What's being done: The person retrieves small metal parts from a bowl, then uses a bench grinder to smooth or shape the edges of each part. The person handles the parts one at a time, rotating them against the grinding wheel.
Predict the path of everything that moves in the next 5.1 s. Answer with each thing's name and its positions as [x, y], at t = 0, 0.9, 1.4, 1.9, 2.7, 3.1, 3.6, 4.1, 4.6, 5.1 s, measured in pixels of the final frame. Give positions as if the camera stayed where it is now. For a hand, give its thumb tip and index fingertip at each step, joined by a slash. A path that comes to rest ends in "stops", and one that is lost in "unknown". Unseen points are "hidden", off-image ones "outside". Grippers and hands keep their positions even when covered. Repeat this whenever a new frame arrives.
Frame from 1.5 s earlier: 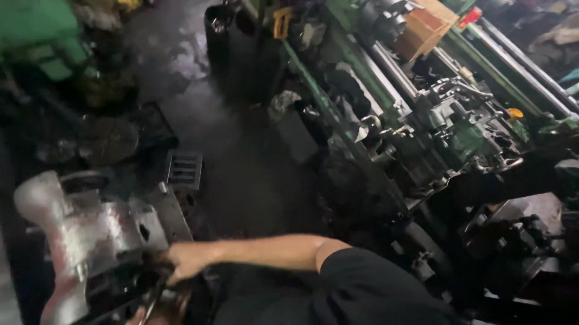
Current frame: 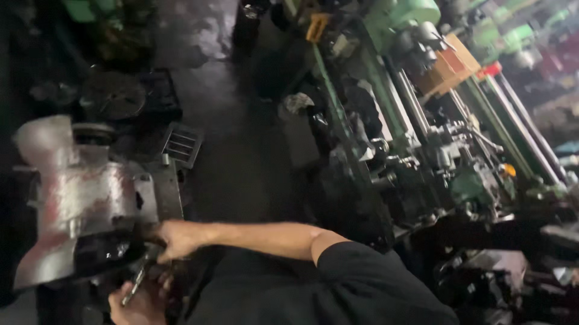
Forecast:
metal crankshaft part with disc and shaft: [145, 267] [145, 256] [147, 257] [147, 260] [135, 254] [147, 255] [180, 238] [175, 237] [183, 240] [182, 239]
left hand: [126, 283]/[152, 264] [121, 279]/[145, 259] [123, 278]/[142, 261] [121, 282]/[141, 262] [111, 277]/[136, 259] [131, 275]/[139, 272] [159, 245]/[180, 239] [158, 243]/[181, 236] [158, 250]/[186, 235] [157, 249]/[188, 234]
right hand: [161, 261]/[147, 241] [163, 258]/[144, 232] [163, 260]/[145, 239] [163, 261]/[143, 235] [156, 255]/[138, 235] [168, 256]/[154, 239] [189, 242]/[177, 226] [187, 234]/[172, 213] [196, 246]/[189, 235] [194, 231]/[182, 220]

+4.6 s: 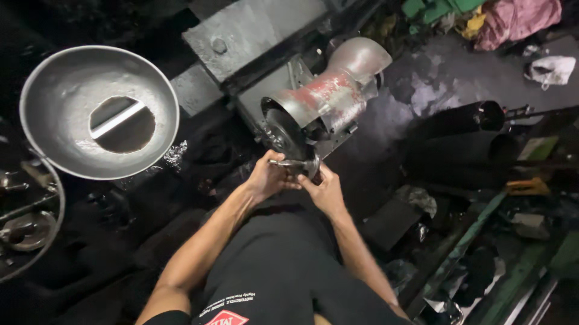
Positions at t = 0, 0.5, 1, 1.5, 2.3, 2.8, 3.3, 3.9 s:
metal crankshaft part with disc and shaft: [298, 166] [293, 164] [292, 164] [295, 163] [312, 164] [299, 158] [299, 158] [308, 167]
left hand: [281, 154]/[302, 165] [280, 153]/[301, 165] [276, 152]/[303, 163] [285, 159]/[300, 162] [304, 170]/[305, 158] [291, 156]/[298, 155] [287, 152]/[300, 157] [291, 161]/[306, 169]
right hand: [300, 178]/[303, 167] [302, 167]/[302, 152] [296, 173]/[302, 156] [301, 171]/[304, 159] [312, 172]/[318, 155] [303, 164]/[308, 149] [304, 164]/[307, 146] [310, 172]/[312, 156]

